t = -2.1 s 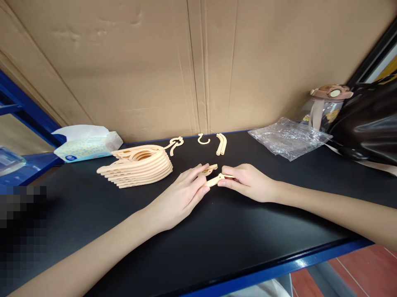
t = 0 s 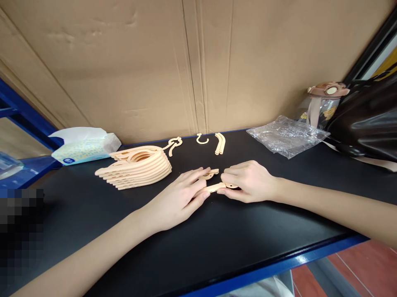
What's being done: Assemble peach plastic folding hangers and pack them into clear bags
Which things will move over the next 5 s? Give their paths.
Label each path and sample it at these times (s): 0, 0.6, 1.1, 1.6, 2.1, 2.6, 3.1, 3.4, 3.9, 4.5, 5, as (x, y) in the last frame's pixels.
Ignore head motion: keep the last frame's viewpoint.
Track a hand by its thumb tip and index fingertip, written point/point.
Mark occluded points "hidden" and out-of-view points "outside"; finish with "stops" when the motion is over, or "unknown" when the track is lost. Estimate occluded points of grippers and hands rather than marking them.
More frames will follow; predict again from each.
peach plastic folding hanger: (213, 186) (207, 200) (206, 199) (207, 202) (210, 201) (211, 200) (210, 200) (204, 199) (204, 193) (204, 194) (204, 184)
left hand: (209, 195)/(211, 194) (212, 209)/(209, 183) (212, 206)/(210, 177) (208, 197)/(208, 177) (208, 199)/(206, 180) (212, 197)/(207, 177) (211, 204)/(209, 170) (209, 210)/(210, 171) (208, 208)/(209, 172) (208, 205)/(207, 164) (193, 180)/(205, 165)
right hand: (220, 191)/(232, 188) (223, 221)/(236, 199) (218, 203)/(227, 194) (217, 203)/(227, 193) (215, 191)/(227, 181) (217, 207)/(218, 190) (219, 205)/(216, 193) (223, 202)/(215, 195) (223, 193)/(214, 186) (223, 191)/(216, 185) (225, 181)/(214, 177)

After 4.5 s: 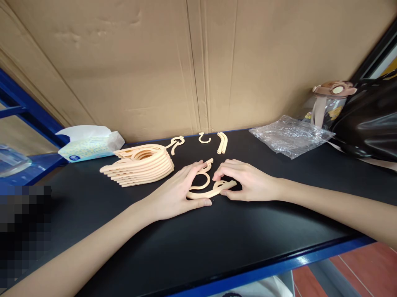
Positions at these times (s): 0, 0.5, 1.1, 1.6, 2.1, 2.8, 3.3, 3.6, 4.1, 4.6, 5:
peach plastic folding hanger: (207, 192) (206, 182) (217, 189) (214, 181) (208, 168) (210, 171) (209, 169) (209, 170) (209, 168) (145, 132) (132, 147)
left hand: (210, 203)/(210, 163) (195, 179)/(207, 164) (200, 187)/(208, 164) (207, 197)/(209, 165) (205, 186)/(201, 153) (209, 193)/(205, 151) (203, 183)/(207, 153) (201, 182)/(207, 154) (200, 179)/(206, 150) (146, 152)/(137, 107) (127, 158)/(127, 131)
right hand: (225, 190)/(218, 184) (227, 179)/(216, 176) (225, 171)/(220, 168) (221, 170)/(217, 167) (223, 161)/(225, 169) (224, 165)/(223, 172) (223, 167)/(222, 173) (222, 168)/(223, 174) (232, 147)/(222, 171) (224, 160)/(223, 173) (223, 163)/(223, 174)

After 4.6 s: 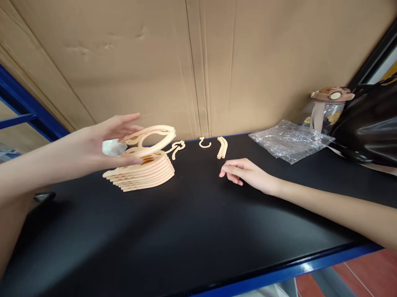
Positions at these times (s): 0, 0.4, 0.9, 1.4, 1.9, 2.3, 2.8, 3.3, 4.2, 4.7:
peach plastic folding hanger: (146, 140) (134, 154) (139, 157) stops
left hand: (147, 160)/(140, 116) (129, 164)/(129, 138) (133, 167)/(136, 143) (132, 168)/(135, 142) (125, 170)/(129, 141) (129, 166)/(130, 139) (131, 167)/(131, 140) (134, 160)/(132, 129) (207, 212)/(215, 187) (205, 210)/(213, 187)
right hand: (223, 166)/(222, 178) (222, 169)/(222, 180) (221, 169)/(221, 181) (221, 170)/(221, 182) (221, 170)/(221, 182) (220, 170)/(221, 182) (220, 170)/(221, 182) (220, 170)/(221, 182) (219, 178)/(221, 187) (216, 183)/(217, 191)

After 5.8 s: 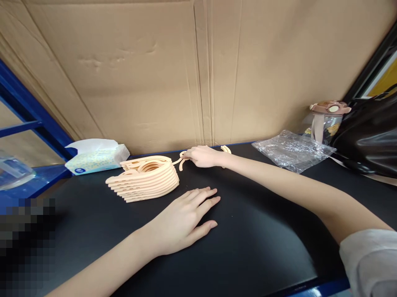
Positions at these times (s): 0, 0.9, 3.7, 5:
peach folding hanger body: (184, 158) (217, 189) (221, 189) (221, 189)
peach plastic hanger hook: (211, 153) (211, 153) (211, 153) (230, 167)
pair of curved peach hanger arms: (226, 150) (226, 150) (226, 150) (246, 168)
left hand: (214, 223)/(221, 201) (205, 200)/(210, 198) (227, 214)/(231, 205) (226, 179)/(232, 176)
right hand: (194, 159)/(182, 161) (230, 185)/(223, 186) (230, 176)/(223, 164) (251, 172)/(243, 165)

